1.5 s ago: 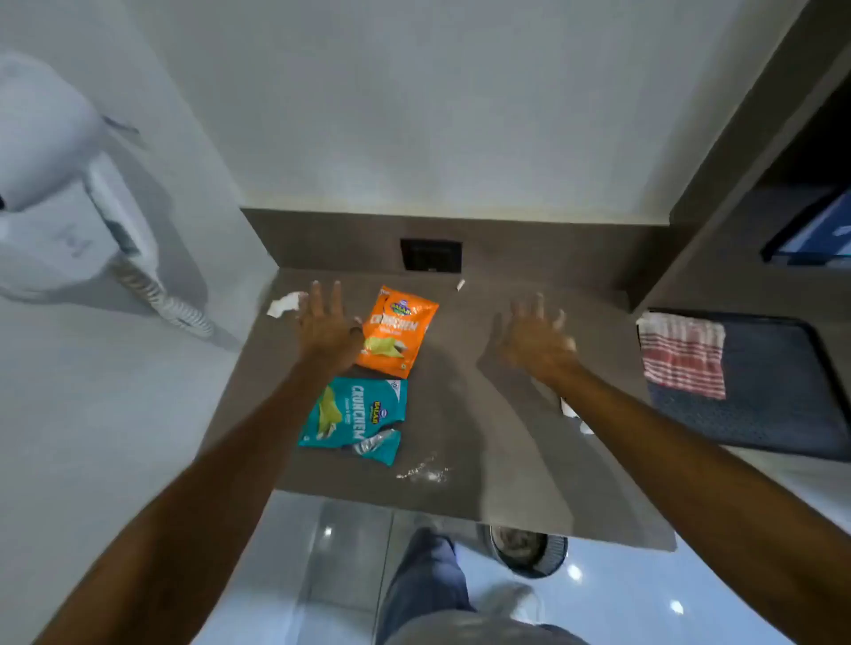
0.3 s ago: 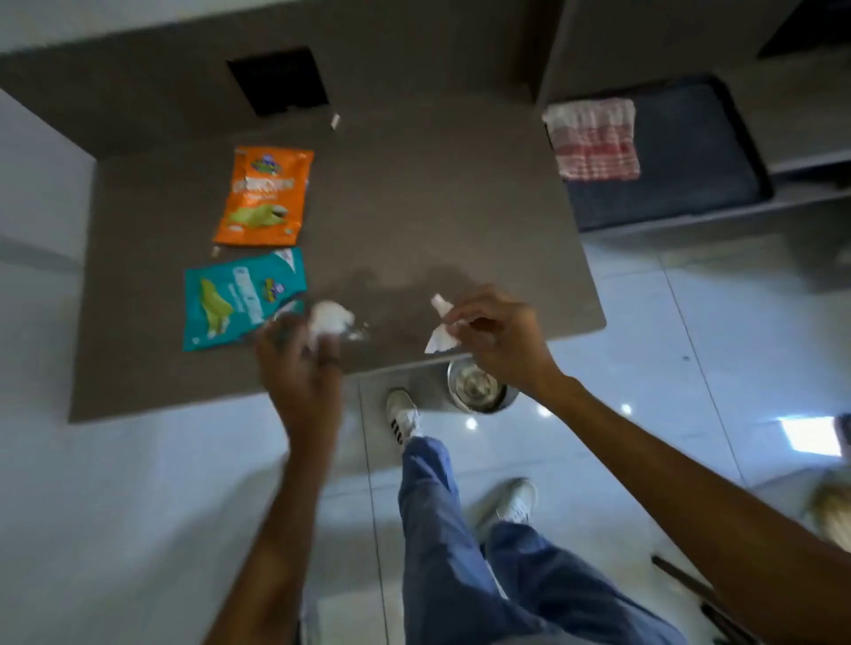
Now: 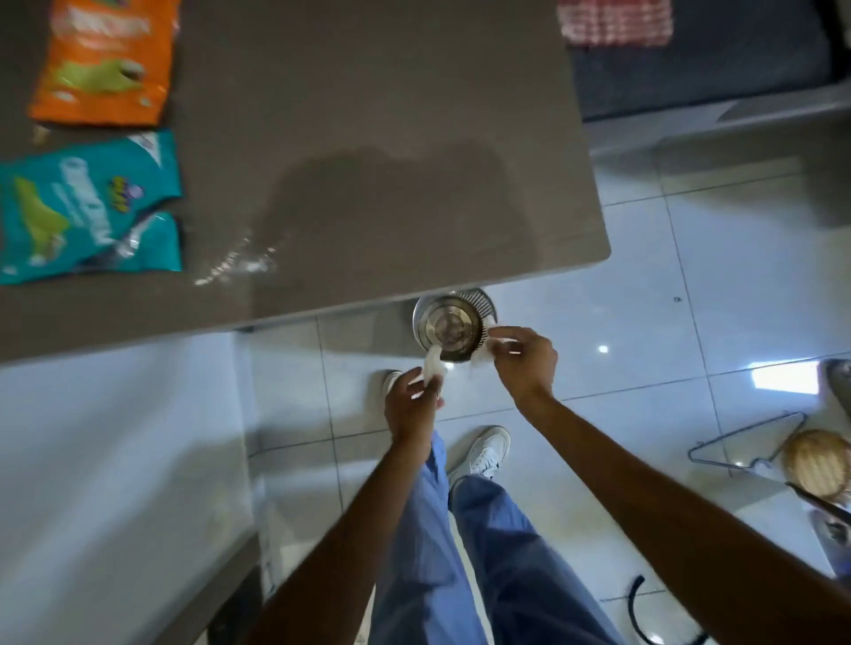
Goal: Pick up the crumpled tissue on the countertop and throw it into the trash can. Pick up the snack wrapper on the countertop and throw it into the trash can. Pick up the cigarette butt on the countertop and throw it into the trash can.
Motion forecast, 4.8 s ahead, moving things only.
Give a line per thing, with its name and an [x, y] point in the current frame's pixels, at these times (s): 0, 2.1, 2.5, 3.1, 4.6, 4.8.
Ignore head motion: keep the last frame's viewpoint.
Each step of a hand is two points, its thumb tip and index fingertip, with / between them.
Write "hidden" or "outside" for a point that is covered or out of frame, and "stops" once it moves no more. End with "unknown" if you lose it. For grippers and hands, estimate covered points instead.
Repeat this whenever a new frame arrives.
crumpled white tissue: [433, 363] [434, 327] [434, 327] hidden hidden hidden
orange snack wrapper: [109, 53] [434, 411] [460, 295] hidden hidden hidden
teal snack wrapper: [88, 209] [413, 487] [451, 307] [450, 329] stops
white cigarette butt: outside outside hidden hidden [283, 8] [334, 89]
short tan cigarette butt: [40, 133] [40, 133] hidden hidden [150, 122] [156, 144]
right hand: [494, 346]/[486, 336] [458, 445]/[455, 411] [465, 321]/[462, 312] [472, 353]/[468, 325] outside [339, 80]/[325, 87]

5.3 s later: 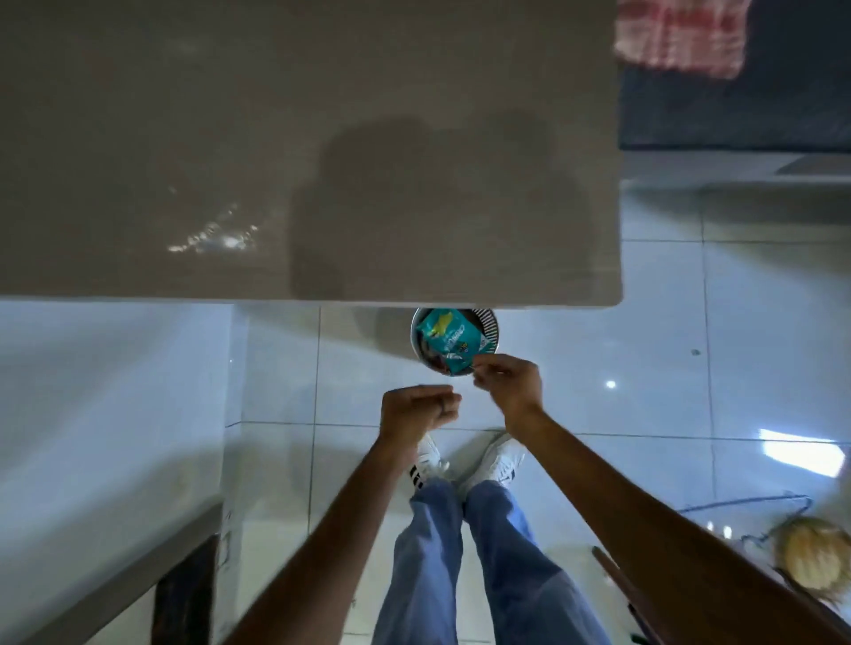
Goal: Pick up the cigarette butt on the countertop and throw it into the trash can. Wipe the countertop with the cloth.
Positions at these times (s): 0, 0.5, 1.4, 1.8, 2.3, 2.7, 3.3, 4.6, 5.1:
red and white checked cloth: [681, 33] [679, 26] [677, 12] outside [509, 174] [509, 174] [509, 174] [340, 164] [217, 356]
round metal trash can: [453, 339] [453, 339] [453, 339] [453, 339] [453, 339] [448, 330] [346, 374] [238, 359] [218, 384]
left hand: [461, 407]/[459, 397] [445, 398]/[442, 370] [507, 32]/outside [442, 70]/outside [363, 422]/[350, 357] [415, 374]/[389, 344] [330, 436]/[340, 398] [215, 403]/[225, 377] [208, 461]/[214, 425]
right hand: [478, 375]/[469, 365] [475, 367]/[471, 362] outside outside [404, 393]/[414, 346] [467, 365]/[487, 350] [400, 400]/[410, 384] [221, 158]/[249, 99] [104, 381]/[124, 381]

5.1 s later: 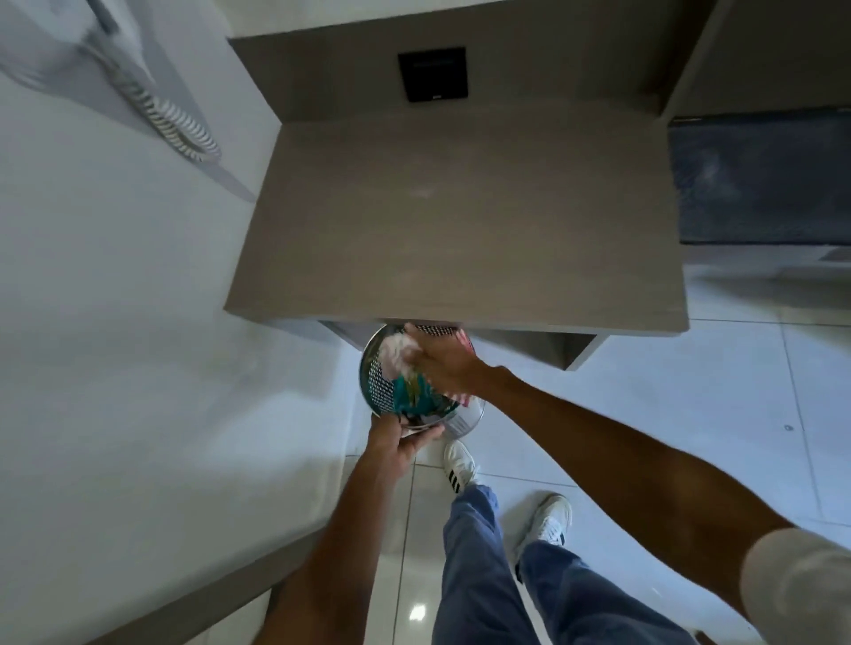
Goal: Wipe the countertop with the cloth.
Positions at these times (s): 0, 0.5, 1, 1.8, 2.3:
red and white checked cloth: [423, 359] [579, 256] [579, 256] [579, 256] [720, 162]
round metal trash can: [419, 378] [487, 386] [532, 382] [573, 340] hidden
left hand: [417, 420]/[412, 404] [481, 422]/[478, 406] [516, 411]/[505, 391] [538, 303]/[524, 268] [729, 207]/[710, 163]
right hand: [404, 350]/[399, 357] [663, 260]/[642, 272] [556, 404]/[561, 403] [637, 282]/[653, 266] [737, 186]/[745, 167]

